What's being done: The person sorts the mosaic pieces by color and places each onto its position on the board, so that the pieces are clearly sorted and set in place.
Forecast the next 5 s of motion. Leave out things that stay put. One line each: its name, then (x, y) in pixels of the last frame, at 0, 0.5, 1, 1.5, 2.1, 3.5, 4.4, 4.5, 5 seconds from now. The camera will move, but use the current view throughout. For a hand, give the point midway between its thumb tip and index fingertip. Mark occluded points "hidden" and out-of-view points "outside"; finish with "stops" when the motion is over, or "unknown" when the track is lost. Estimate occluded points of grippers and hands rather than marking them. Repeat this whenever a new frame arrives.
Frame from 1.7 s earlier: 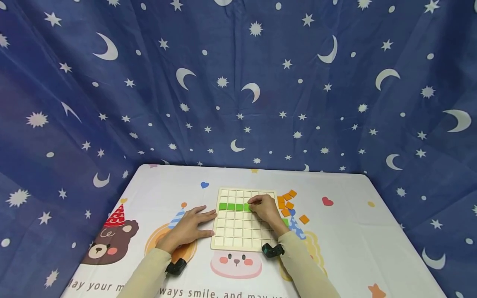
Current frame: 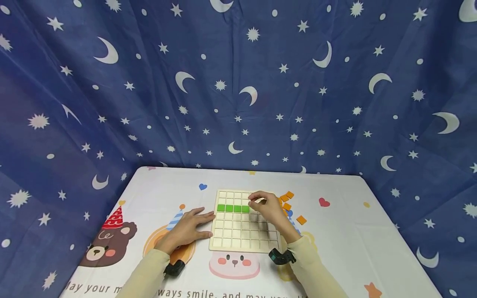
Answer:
green square tile: (282, 223) (282, 223) (282, 223) (282, 223) (282, 223) (283, 223) (284, 217) (282, 216) (275, 213)
right hand: (248, 202) (260, 203) (277, 206) (285, 212) (286, 221) (284, 223) (286, 215) (285, 215) (277, 210)

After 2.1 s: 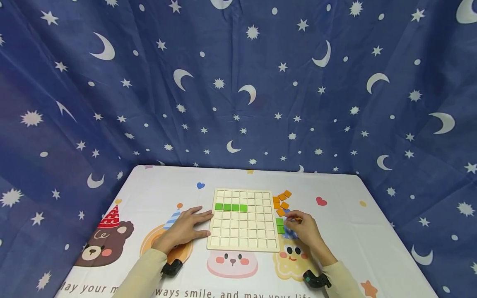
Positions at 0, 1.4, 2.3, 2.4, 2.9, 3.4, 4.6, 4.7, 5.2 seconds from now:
green square tile: (280, 222) (281, 222) (282, 216) (280, 215) (273, 212) (264, 207) (251, 208) stops
right hand: (284, 220) (282, 221) (284, 214) (283, 214) (275, 209) (266, 206) (252, 205) stops

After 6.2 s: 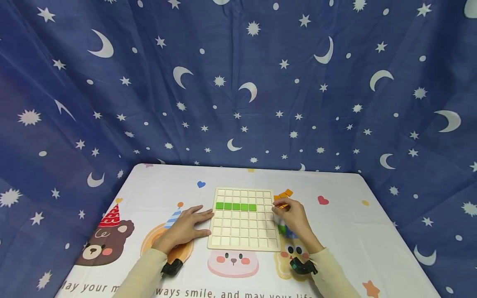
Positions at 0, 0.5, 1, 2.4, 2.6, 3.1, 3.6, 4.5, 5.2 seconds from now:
green square tile: (282, 229) (282, 229) (282, 229) (282, 229) (282, 229) (283, 227) (280, 218) (268, 210) (260, 207)
right hand: (272, 207) (282, 217) (283, 224) (284, 229) (284, 228) (285, 227) (282, 217) (269, 209) (262, 205)

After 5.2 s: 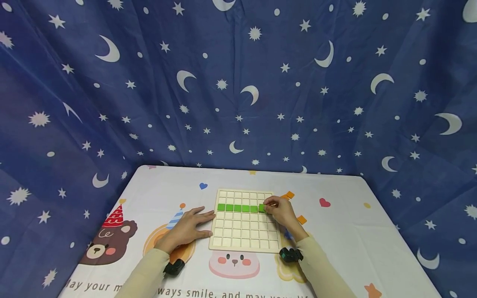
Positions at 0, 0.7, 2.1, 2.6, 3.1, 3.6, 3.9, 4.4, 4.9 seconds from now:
right hand: (263, 206) (262, 207) (271, 205) (283, 208) (294, 212) (300, 217) (301, 219) stops

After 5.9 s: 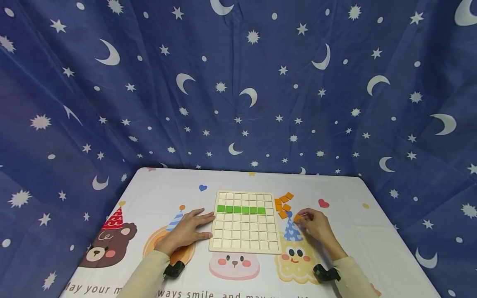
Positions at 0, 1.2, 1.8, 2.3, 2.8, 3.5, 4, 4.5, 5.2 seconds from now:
orange square tile: (297, 219) (268, 212) (254, 212) (240, 211) (229, 211) (221, 214) stops
right hand: (298, 218) (267, 212) (253, 211) (240, 210) (230, 209) (222, 212) stops

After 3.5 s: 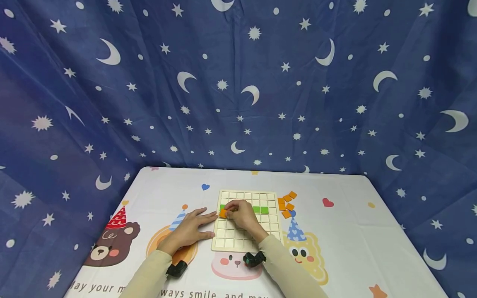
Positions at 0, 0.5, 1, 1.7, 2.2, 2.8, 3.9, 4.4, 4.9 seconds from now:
right hand: (224, 212) (223, 213) (224, 213) (223, 215) (223, 215) (228, 210) (266, 201) (282, 200) (290, 197)

